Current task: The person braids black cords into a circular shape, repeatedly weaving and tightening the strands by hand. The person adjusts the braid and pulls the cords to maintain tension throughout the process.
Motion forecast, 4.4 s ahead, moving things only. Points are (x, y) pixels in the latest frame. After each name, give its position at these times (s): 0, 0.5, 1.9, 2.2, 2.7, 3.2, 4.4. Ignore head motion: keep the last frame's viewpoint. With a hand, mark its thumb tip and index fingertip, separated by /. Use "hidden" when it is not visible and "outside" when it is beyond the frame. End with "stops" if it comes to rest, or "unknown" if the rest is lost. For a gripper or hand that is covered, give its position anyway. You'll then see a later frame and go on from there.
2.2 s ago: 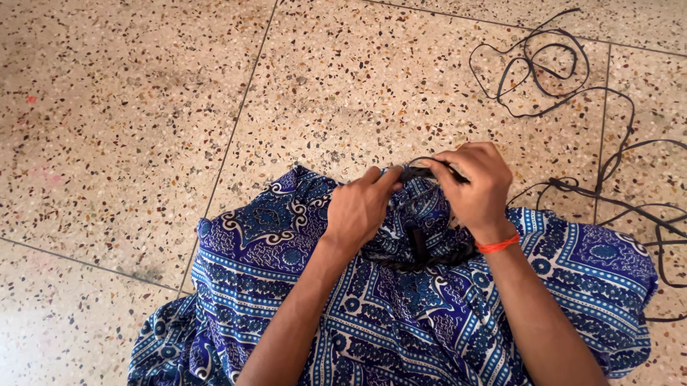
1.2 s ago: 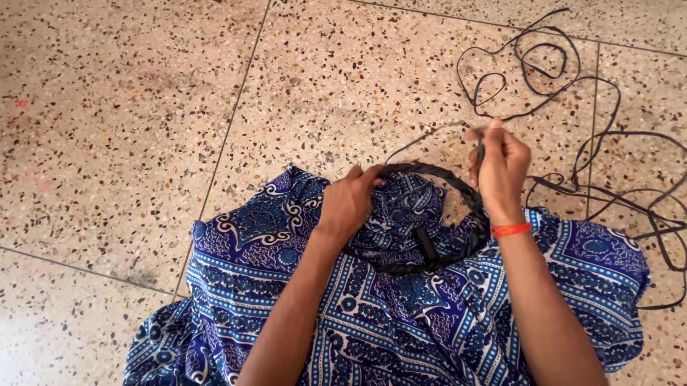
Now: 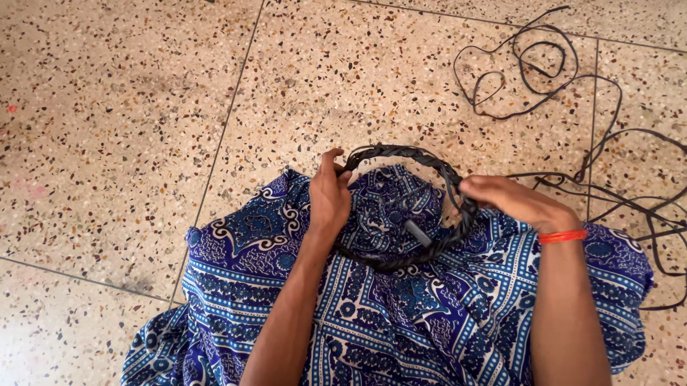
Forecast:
black braided ring: (401, 207) (402, 203) (388, 204) (388, 200) (384, 200) stops
long black cord: (574, 134) (571, 132) (537, 121) (538, 119) (523, 119) (514, 110) (500, 102)
left hand: (344, 173)/(340, 153) (355, 169)/(338, 146) (237, 140)/(245, 137) (316, 158)/(312, 150) (425, 202)/(411, 163) (426, 193)/(423, 188) (404, 209)/(405, 192)
right hand: (468, 193)/(464, 184) (452, 198)/(442, 186) (434, 185)/(449, 179) (435, 173)/(448, 162) (421, 170)/(431, 160) (431, 161)/(430, 164) (422, 176)/(434, 173)

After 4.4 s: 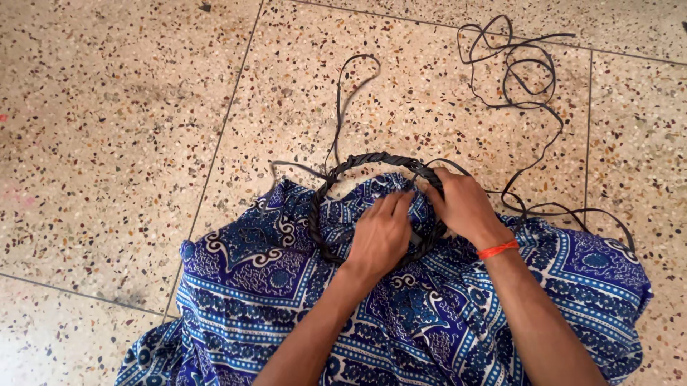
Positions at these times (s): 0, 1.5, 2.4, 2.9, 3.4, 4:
long black cord: (499, 113) (362, 126) (405, 129) (353, 121) (372, 113) (391, 114)
left hand: (404, 219)/(404, 202) (122, 185)/(84, 206) (354, 185)/(356, 185) (152, 183)/(143, 173) (332, 189)/(339, 162) (360, 188)/(367, 200)
right hand: (421, 184)/(433, 181) (423, 185)/(432, 168) (423, 190)/(427, 172) stops

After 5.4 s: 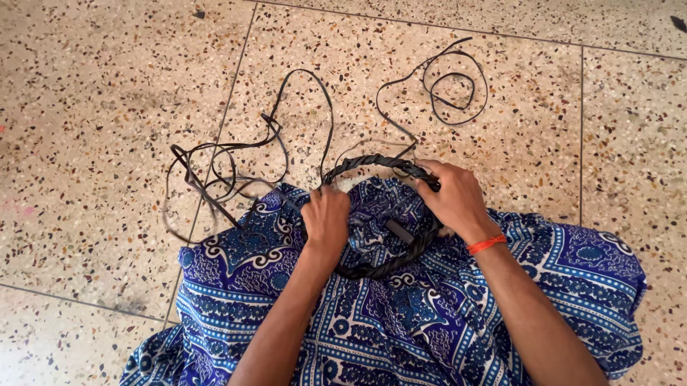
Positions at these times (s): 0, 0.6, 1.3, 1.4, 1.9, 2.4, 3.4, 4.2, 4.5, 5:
black braided ring: (379, 216) (372, 210) (373, 213) (371, 215) (371, 211) (369, 216) (366, 215) (366, 217) (365, 211) (364, 218)
long black cord: (301, 134) (274, 140) (269, 140) (265, 143) (245, 148) (237, 140) (250, 142) (248, 126) (288, 123) (420, 146)
left hand: (337, 212)/(333, 201) (285, 175)/(291, 174) (373, 208)/(360, 179) (369, 221)/(370, 195) (296, 170)/(299, 174) (142, 193)/(152, 191) (378, 213)/(374, 211) (183, 69)/(144, 90) (673, 178)/outside (357, 221)/(361, 214)
right hand: (418, 184)/(418, 163) (416, 171)/(421, 140) (413, 175)/(421, 181) (414, 173)/(420, 177) (419, 172)/(421, 162) (418, 178)/(423, 174) (413, 178)/(420, 172) (415, 188)/(423, 180) (416, 190)/(424, 174) (411, 188)/(419, 183)

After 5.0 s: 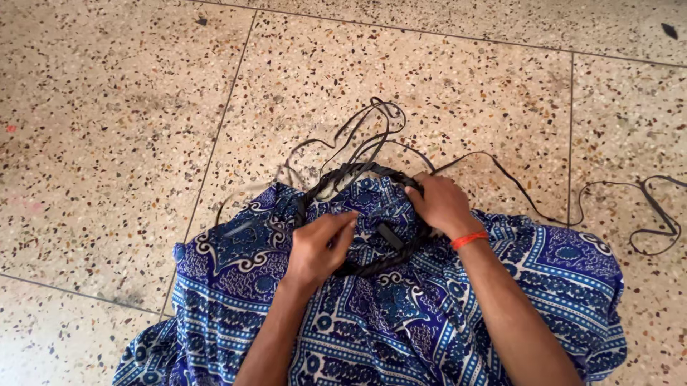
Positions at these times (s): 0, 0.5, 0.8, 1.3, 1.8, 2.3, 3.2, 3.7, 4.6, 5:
black braided ring: (363, 219) (363, 218) (364, 216) (361, 217) (369, 217) (372, 216) (387, 226) (397, 224) (404, 224) (413, 231)
long black cord: (419, 150) (418, 153) (439, 152) (443, 93) (458, 100) (458, 100) (456, 103) (465, 109) (487, 123) (491, 121)
left hand: (352, 218)/(355, 212) (266, 183)/(216, 175) (332, 151)/(321, 163) (548, 142)/(526, 115) (355, 196)/(350, 174) (328, 184)/(321, 172) (365, 189)/(367, 177) (365, 191)/(354, 177) (375, 197)/(373, 186) (390, 206)/(390, 179)
right hand: (408, 190)/(417, 186) (409, 192)/(417, 183) (410, 192)/(416, 183) (415, 197)/(419, 190) (408, 190)/(412, 178) (409, 189)/(420, 179) (386, 186)/(383, 166) (389, 180)/(391, 173) (399, 172)/(405, 166) (398, 176)/(401, 170)

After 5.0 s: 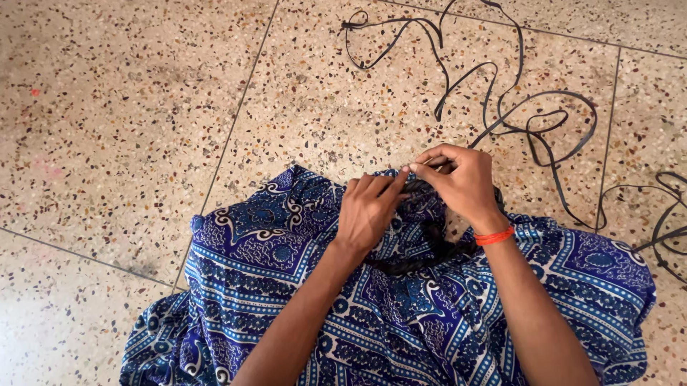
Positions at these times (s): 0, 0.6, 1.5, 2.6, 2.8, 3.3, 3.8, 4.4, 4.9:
black braided ring: (427, 223) (411, 212) (399, 209) (421, 221) (416, 217) (397, 208) (399, 203) (407, 208) (405, 209)
long black cord: (515, 113) (495, 100) (487, 100) (490, 100) (485, 101) (483, 99) (469, 106) (467, 110) (470, 115)
left hand: (405, 195)/(407, 168) (378, 176)/(370, 178) (366, 185)/(361, 182) (392, 185)/(395, 169) (378, 175)/(378, 165) (359, 167)/(355, 157) (357, 162)/(353, 153) (384, 189)/(391, 170) (389, 179)/(391, 168)
right hand: (416, 166)/(418, 159) (413, 173)/(414, 170) (408, 179)/(413, 168) (424, 153)/(432, 145) (427, 150)/(441, 139) (413, 189)/(426, 183) (394, 202)/(384, 191) (392, 194)/(393, 185) (444, 160)/(441, 157)

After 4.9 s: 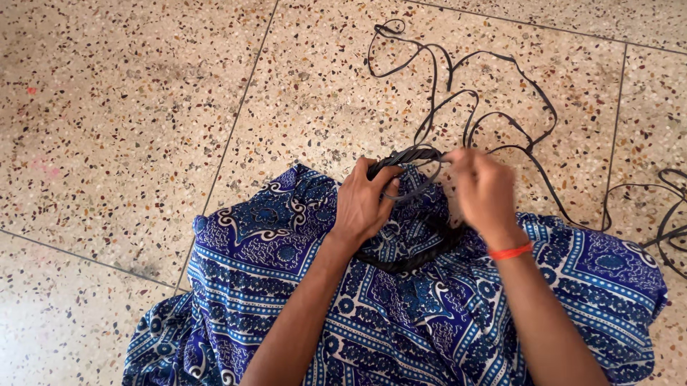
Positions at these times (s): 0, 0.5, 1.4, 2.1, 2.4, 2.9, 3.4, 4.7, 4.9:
black braided ring: (413, 210) (422, 215) (424, 217) (424, 219) (421, 217) (423, 216) (430, 219) (392, 204) (393, 204)
long black cord: (478, 116) (476, 118) (458, 121) (455, 122) (456, 123) (456, 124) (456, 134) (470, 163) (450, 135)
left hand: (397, 180)/(399, 169) (404, 198)/(398, 195) (404, 185)/(398, 186) (404, 182)/(391, 156) (398, 174)/(380, 148) (398, 173)/(393, 168) (394, 175)/(392, 168) (337, 159)/(338, 171) (341, 159)/(340, 171)
right hand: (453, 161)/(449, 158) (470, 140)/(469, 137) (466, 143)/(454, 158) (481, 137)/(472, 143) (486, 152)/(486, 183) (410, 201)/(414, 166) (393, 206)/(396, 207) (643, 164)/(632, 172) (586, 146)/(585, 156)

